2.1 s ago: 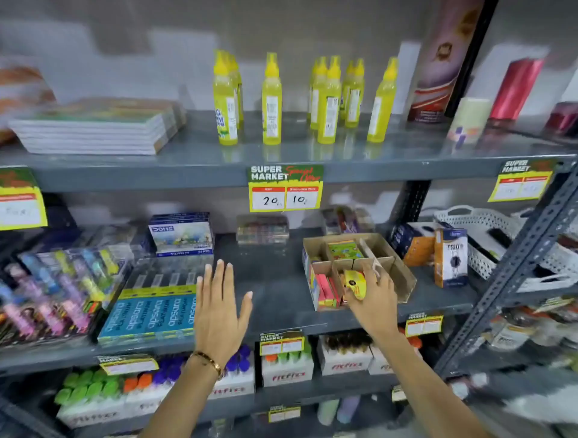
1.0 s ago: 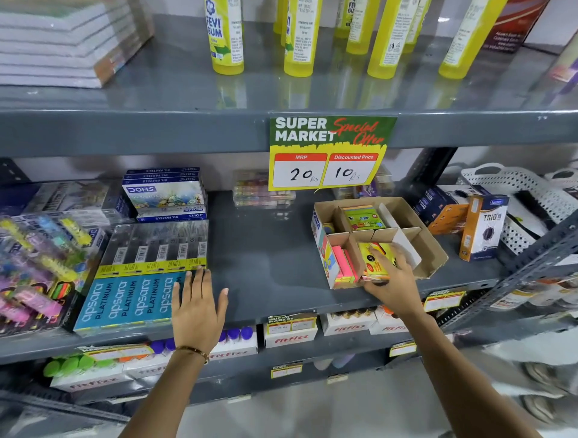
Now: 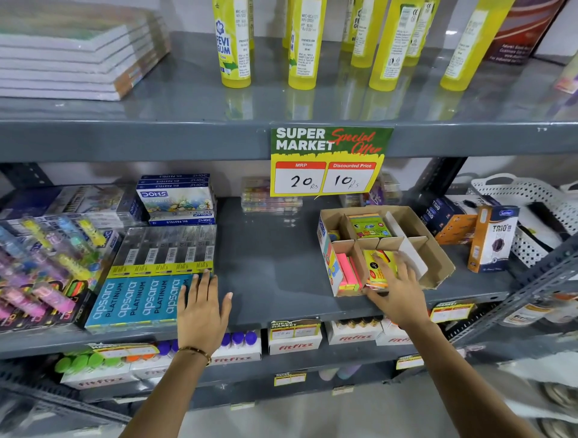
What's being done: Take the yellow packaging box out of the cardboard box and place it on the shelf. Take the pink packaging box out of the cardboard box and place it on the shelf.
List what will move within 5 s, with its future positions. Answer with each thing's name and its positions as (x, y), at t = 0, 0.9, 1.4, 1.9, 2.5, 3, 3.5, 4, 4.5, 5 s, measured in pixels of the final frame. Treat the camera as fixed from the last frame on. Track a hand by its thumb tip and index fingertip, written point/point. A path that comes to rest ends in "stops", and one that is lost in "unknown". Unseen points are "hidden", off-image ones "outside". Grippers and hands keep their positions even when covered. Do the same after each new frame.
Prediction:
yellow packaging box: (379, 267) (386, 251) (386, 251) (388, 249) (302, 220) (283, 224) (280, 232) (247, 296) stops
orange packaging box: hidden hidden hidden hidden hidden hidden hidden (280, 234) (279, 233) (293, 290)
left hand: (228, 287)/(211, 290) (227, 294)/(211, 292) (228, 286)/(212, 292) (228, 285)/(211, 291) (227, 289)/(206, 287) (232, 301)/(205, 287) (237, 314)/(204, 280) (237, 338)/(202, 298) (237, 339)/(205, 299) (236, 334)/(203, 295)
right hand: (364, 289)/(377, 256) (378, 272)/(379, 265) (386, 290)/(382, 270) (393, 293)/(377, 260) (308, 251)/(293, 221) (274, 255)/(268, 226) (302, 257)/(287, 236) (254, 318)/(249, 301) (300, 246)/(283, 232) (318, 322)/(306, 305)

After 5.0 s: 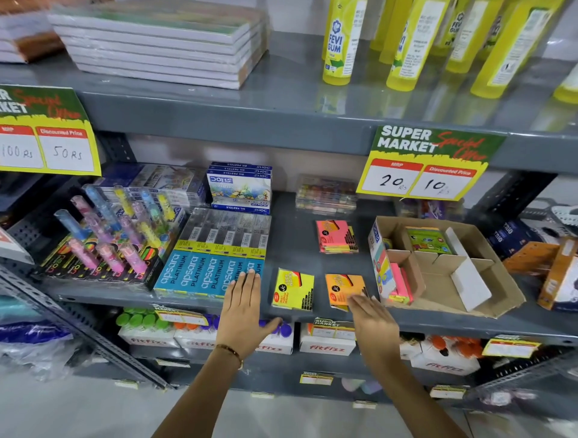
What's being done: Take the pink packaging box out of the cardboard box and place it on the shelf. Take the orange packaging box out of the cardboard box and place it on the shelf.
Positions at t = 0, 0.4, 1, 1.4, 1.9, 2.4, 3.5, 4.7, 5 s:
pink packaging box: (336, 235) (336, 235) (332, 234) (324, 238) (298, 251) stops
yellow packaging box: hidden hidden hidden (339, 235) (339, 235) (336, 238) (294, 287) stops
orange packaging box: hidden hidden hidden hidden hidden hidden (336, 239) (333, 236) (346, 244)
right hand: (361, 328)/(351, 308) (346, 270)/(341, 252) (332, 248)/(328, 228) (323, 260)/(318, 245) (298, 260)/(289, 257) (351, 253)/(339, 239) (306, 330)/(297, 308) (320, 243)/(341, 243) (333, 257)/(352, 258)

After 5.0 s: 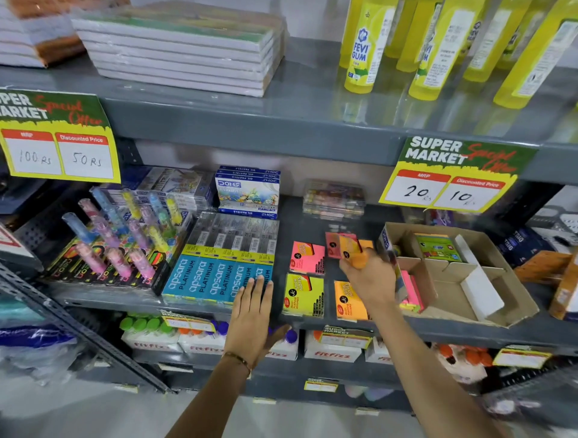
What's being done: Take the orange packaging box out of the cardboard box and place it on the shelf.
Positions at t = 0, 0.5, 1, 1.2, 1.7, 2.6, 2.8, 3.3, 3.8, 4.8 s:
orange packaging box: (356, 250) (353, 294) stops
pink packaging box: (338, 244) (338, 244) (338, 244) (338, 241) (338, 236) (303, 250) (304, 250) (424, 244) (451, 289) (447, 297)
left hand: (292, 323)/(264, 289) (290, 320)/(264, 279) (290, 320)/(266, 278) (290, 326)/(266, 285) (293, 335)/(267, 293) (291, 339)/(268, 297) (291, 340)/(268, 296) (336, 327)/(302, 282) (342, 332)/(304, 282) (330, 325)/(305, 281)
right hand: (342, 263)/(361, 264) (335, 302)/(365, 296) (334, 254)/(353, 254) (330, 242)/(350, 242) (321, 242)/(346, 243) (284, 260)/(319, 248) (285, 258)/(320, 247) (404, 256)/(430, 251) (432, 303)/(465, 288) (459, 315)/(433, 292)

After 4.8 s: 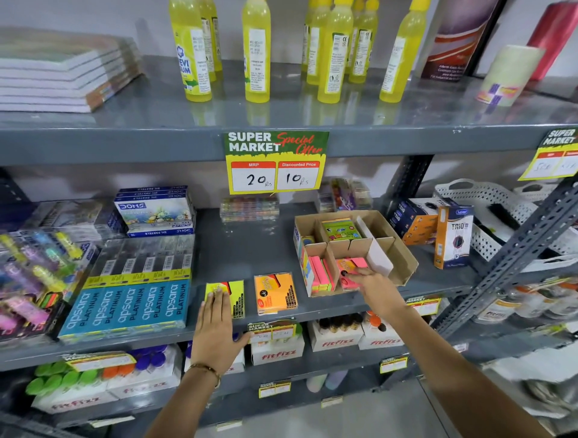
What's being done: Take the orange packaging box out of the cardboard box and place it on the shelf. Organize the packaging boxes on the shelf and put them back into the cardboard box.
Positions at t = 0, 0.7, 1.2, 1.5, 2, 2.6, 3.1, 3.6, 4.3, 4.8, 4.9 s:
yellow packaging box: (226, 299) (226, 299) (226, 299) (226, 299) (226, 299) (226, 299) (226, 299) (226, 299) (226, 297) (312, 264) (351, 259)
orange packaging box: (275, 292) (273, 289) (271, 288) (347, 248) (352, 264) (353, 269) (353, 270) (355, 270) (355, 270) (355, 270) hidden
left hand: (254, 324)/(222, 287) (250, 327)/(222, 289) (254, 324)/(223, 286) (254, 323)/(223, 287) (255, 327)/(223, 286) (255, 326)/(223, 287) (256, 327)/(224, 286) (236, 323)/(199, 282) (186, 337)/(154, 297) (254, 324)/(224, 280) (263, 325)/(232, 281)
right hand: (367, 285)/(345, 271) (249, 303)/(282, 284) (255, 302)/(281, 286) (332, 267)/(346, 261) (339, 278)/(354, 268) (357, 285)/(354, 259) (366, 280)/(349, 268) (301, 274)/(298, 264) (199, 315)/(236, 293) (299, 283)/(322, 267) (334, 277)/(356, 263)

